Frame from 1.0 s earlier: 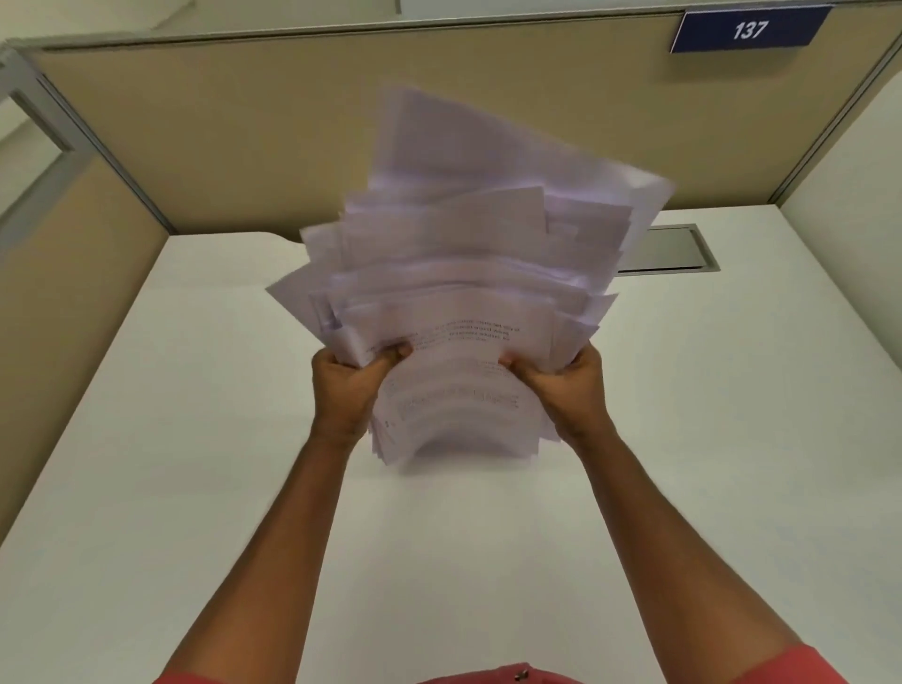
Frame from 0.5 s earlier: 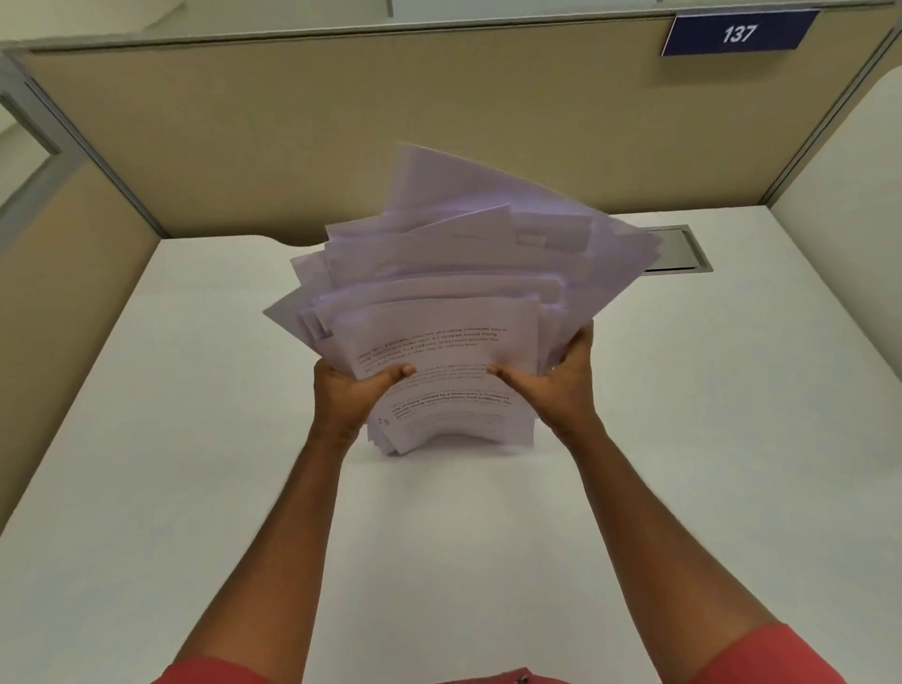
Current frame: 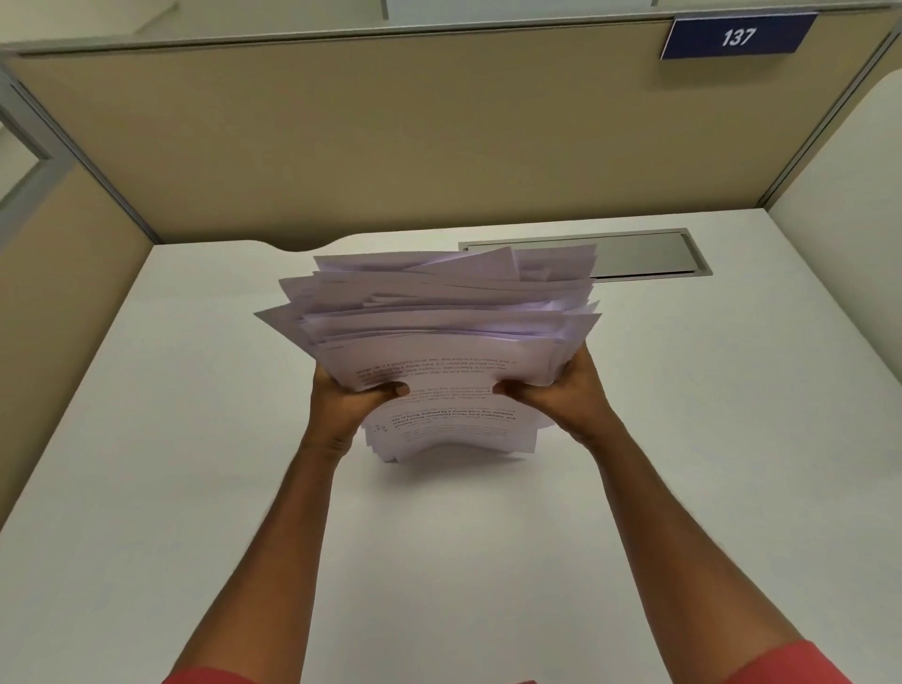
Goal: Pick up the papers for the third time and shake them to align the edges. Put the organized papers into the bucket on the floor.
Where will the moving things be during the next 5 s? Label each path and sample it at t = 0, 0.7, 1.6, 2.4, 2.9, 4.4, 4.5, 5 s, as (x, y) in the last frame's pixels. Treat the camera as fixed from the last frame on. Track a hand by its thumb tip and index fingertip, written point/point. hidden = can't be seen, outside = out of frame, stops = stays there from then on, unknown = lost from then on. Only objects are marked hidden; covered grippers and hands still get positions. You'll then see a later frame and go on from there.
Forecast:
stack of printed white papers: (448, 353) (452, 348) (448, 374) (448, 366) (447, 350) (436, 389) (433, 397) (410, 452)
left hand: (411, 387)/(380, 349) (427, 402)/(399, 354) (420, 421)/(399, 379) (412, 401)/(380, 367) (410, 362)/(377, 332) (401, 402)/(392, 393) (396, 409)/(392, 402) (366, 458)/(363, 448)
right hand: (497, 384)/(525, 329) (487, 406)/(508, 356) (498, 391)/(535, 329) (491, 387)/(531, 336) (477, 372)/(502, 343) (480, 402)/(485, 354) (489, 414)/(488, 356) (471, 475)/(467, 422)

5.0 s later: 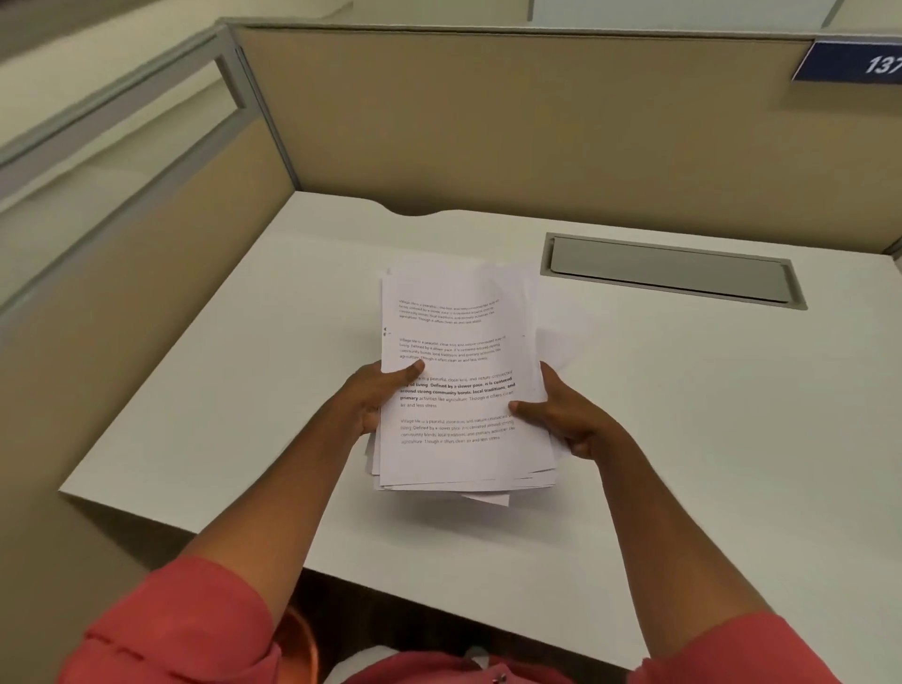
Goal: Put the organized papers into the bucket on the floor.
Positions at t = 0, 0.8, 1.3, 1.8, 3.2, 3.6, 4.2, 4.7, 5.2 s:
stack of printed white papers: (461, 378) (457, 347) (518, 329) (522, 321) (306, 415) (134, 585) outside outside outside
left hand: (425, 370)/(423, 368) (427, 377)/(425, 347) (483, 328)/(480, 306) (492, 323)/(489, 301) (273, 452)/(264, 418) (93, 654)/(95, 599) outside outside outside
right hand: (507, 406)/(515, 368) (491, 379)/(492, 366) (525, 362)/(539, 363) (538, 352)/(553, 358) (368, 434)/(362, 404) (210, 610)/(222, 554) outside outside (282, 679)/(289, 653)

